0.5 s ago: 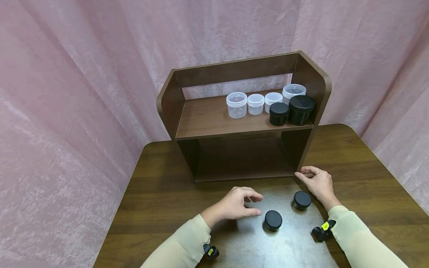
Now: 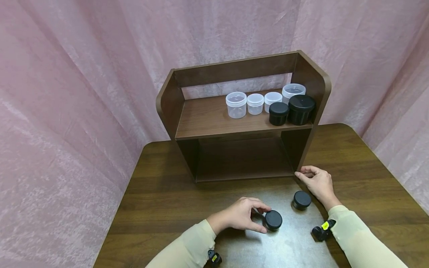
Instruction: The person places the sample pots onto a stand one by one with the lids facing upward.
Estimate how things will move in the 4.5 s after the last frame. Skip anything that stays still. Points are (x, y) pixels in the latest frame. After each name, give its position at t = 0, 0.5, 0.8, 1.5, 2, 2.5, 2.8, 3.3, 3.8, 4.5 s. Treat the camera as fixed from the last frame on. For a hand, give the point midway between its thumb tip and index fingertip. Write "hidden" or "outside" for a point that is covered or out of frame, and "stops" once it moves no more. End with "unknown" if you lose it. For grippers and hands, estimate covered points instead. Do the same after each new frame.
small black sample pot: (273, 220) (273, 220) (274, 220) (274, 220) (273, 220) (271, 218) (269, 215) (267, 207) (260, 193) (252, 173)
left hand: (267, 220) (272, 219) (275, 220) (275, 220) (274, 220) (272, 216) (270, 213) (268, 205) (261, 190) (251, 172)

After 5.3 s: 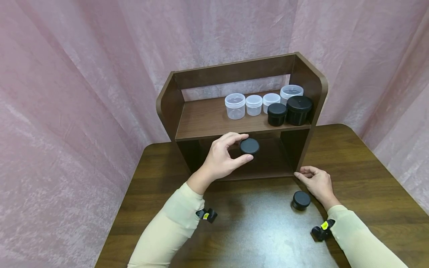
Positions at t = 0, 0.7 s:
small black sample pot: (249, 148) (253, 128)
left hand: (248, 147) (250, 127)

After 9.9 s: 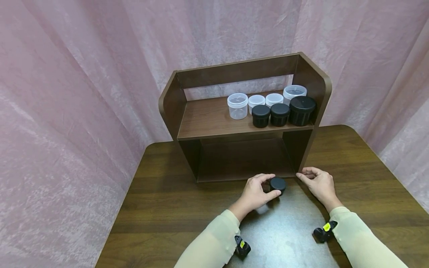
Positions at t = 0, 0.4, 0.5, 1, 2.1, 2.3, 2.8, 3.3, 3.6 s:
small black sample pot: (278, 186) (270, 178) (268, 176) (259, 167) (241, 142) (240, 137) (241, 127) (243, 120) hidden
left hand: (275, 183) (268, 176) (266, 173) (257, 165) (239, 140) (237, 135) (238, 124) (238, 116) unknown

